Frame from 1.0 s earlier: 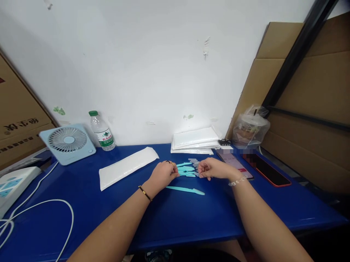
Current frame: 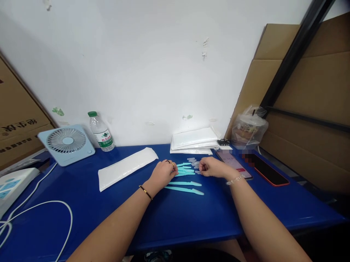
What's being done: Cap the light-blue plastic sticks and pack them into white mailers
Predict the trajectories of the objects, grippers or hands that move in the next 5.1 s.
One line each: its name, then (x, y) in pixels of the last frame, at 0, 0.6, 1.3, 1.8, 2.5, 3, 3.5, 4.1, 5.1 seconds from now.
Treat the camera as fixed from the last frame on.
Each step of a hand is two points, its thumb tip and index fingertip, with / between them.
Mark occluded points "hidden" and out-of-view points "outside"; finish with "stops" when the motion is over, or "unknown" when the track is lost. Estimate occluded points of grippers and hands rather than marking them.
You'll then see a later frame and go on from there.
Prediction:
bunch of light-blue plastic sticks: (185, 173) (183, 173) (185, 176) (183, 177) (183, 177) (185, 177) (185, 179) stops
left hand: (177, 172)/(176, 174) (177, 166)/(175, 168) (181, 176)/(179, 177) (176, 169)/(175, 169) (174, 168)/(173, 169) (180, 179)/(177, 181) (178, 177)/(176, 178) (173, 170)/(172, 171) (175, 174)/(173, 174)
right hand: (204, 174)/(201, 173) (197, 157)/(197, 160) (194, 159)/(194, 163) (200, 167)/(199, 168) (198, 164)/(196, 165) (198, 166)/(196, 166) (198, 166)/(198, 167) (198, 168)/(198, 168) (199, 164)/(198, 165)

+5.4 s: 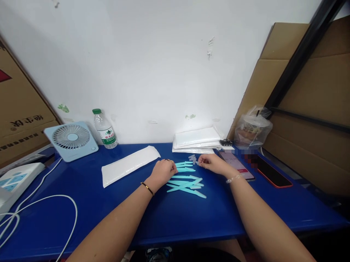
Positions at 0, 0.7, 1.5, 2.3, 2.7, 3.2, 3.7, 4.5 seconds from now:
left hand: (177, 171)/(175, 172) (181, 174)/(178, 174) (175, 168)/(174, 169) (173, 166)/(173, 166) (173, 167)/(172, 168) (177, 169)/(176, 169) (189, 179)/(183, 164) (189, 196)/(183, 165)
right hand: (200, 164)/(199, 165) (197, 166)/(194, 166) (197, 165)/(197, 168) (197, 161)/(196, 161) (196, 167)/(197, 168) (192, 166)/(192, 168) (206, 167)/(193, 161) (192, 183)/(187, 162)

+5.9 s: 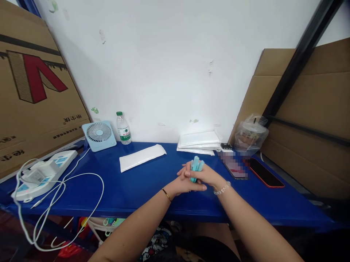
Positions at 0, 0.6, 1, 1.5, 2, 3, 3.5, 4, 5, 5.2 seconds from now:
white padded mailer: (142, 157) (148, 152) (173, 152) (179, 163) (185, 164) (187, 167) (162, 165) (150, 144) (158, 140) (158, 140)
white padded mailer: (199, 138) (199, 138) (199, 138) (199, 138) (199, 138) (199, 138) (199, 138) (199, 138) (197, 136) (193, 127)
bunch of light-blue plastic sticks: (196, 169) (207, 160) (217, 131) (198, 128) hidden hidden hidden hidden hidden hidden
left hand: (205, 191)/(202, 180) (156, 155)/(154, 143) (173, 147)/(180, 144) (176, 153)/(189, 150) (183, 154)/(187, 154) (188, 174)/(188, 160) (167, 174)/(172, 165) (151, 152)/(152, 145) (155, 147)/(157, 141) (158, 136)/(157, 135)
right hand: (188, 171)/(190, 174) (199, 155)/(198, 156) (214, 119)/(209, 132) (182, 130)/(181, 129) (194, 133)/(192, 136) (199, 168)/(197, 157) (174, 169)/(176, 158) (158, 159)/(159, 153) (216, 133)/(218, 135) (211, 121)/(210, 123)

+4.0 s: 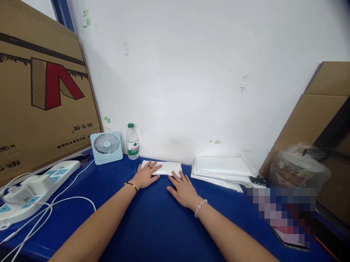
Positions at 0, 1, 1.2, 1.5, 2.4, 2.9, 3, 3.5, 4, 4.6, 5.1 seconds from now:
white padded mailer: (161, 168) (168, 165) stops
white padded mailer: (221, 165) (219, 163) (217, 154) (197, 179) (198, 165) (188, 157) (177, 153) (173, 168) (153, 190) (153, 190) (146, 189)
bunch of light-blue plastic sticks: hidden hidden hidden hidden hidden (219, 189) (215, 187) (199, 202) (207, 205) (215, 223) (207, 224)
left hand: (160, 175)/(163, 165) (166, 168)/(168, 159) (171, 157)/(170, 154) (179, 160)/(197, 167) (206, 160)/(196, 152) (192, 149)/(180, 140) (181, 145)/(169, 136) (184, 179)/(179, 155) (207, 204)/(203, 187) (216, 214)/(212, 197) (180, 189)/(182, 178)
right hand: (169, 188)/(169, 177) (246, 161)/(249, 163) (244, 148)/(241, 149) (215, 179)/(208, 175) (215, 185)/(216, 185) (216, 179)/(219, 184) (218, 179)/(220, 185) (210, 185)/(213, 193) (213, 183)/(211, 186) (221, 206)/(220, 204) (221, 204)/(221, 205)

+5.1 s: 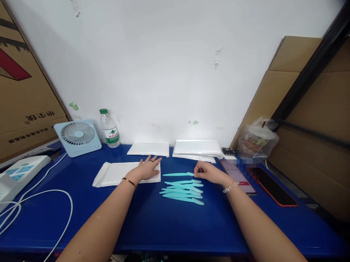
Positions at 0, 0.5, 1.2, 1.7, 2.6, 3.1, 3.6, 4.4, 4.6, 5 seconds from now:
left hand: (161, 169)/(163, 159) (173, 167)/(173, 170) (176, 173)/(173, 174) (184, 181)/(182, 182) (180, 181)/(178, 183) (183, 189)/(179, 185) (180, 179)/(178, 175) (181, 181)/(178, 183) (182, 177)/(179, 178) (177, 176)/(176, 174)
right hand: (195, 175)/(196, 175) (202, 172)/(202, 173) (202, 174)/(203, 174) (198, 182)/(199, 182) (195, 179)/(196, 179) (195, 189)/(196, 186) (199, 181)/(200, 180) (199, 185)/(200, 183) (199, 182)/(200, 180) (201, 177)/(203, 176)

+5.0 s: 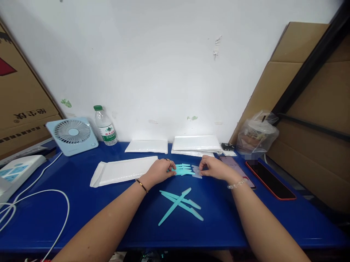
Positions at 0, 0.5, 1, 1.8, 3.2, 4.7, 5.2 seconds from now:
bunch of light-blue plastic sticks: (182, 186) (183, 178) (183, 175) (183, 176) (180, 172) (186, 174) (186, 174)
left hand: (176, 173)/(175, 171) (184, 179)/(178, 184) (180, 175)/(181, 170) (177, 184)/(176, 183) (175, 172)/(173, 174) (171, 165)/(172, 159) (175, 173)/(175, 173)
right hand: (200, 174)/(201, 172) (191, 178)/(193, 177) (198, 171)/(198, 171) (194, 184)/(194, 185) (194, 166)/(193, 164) (199, 153)/(200, 156) (196, 163)/(195, 161)

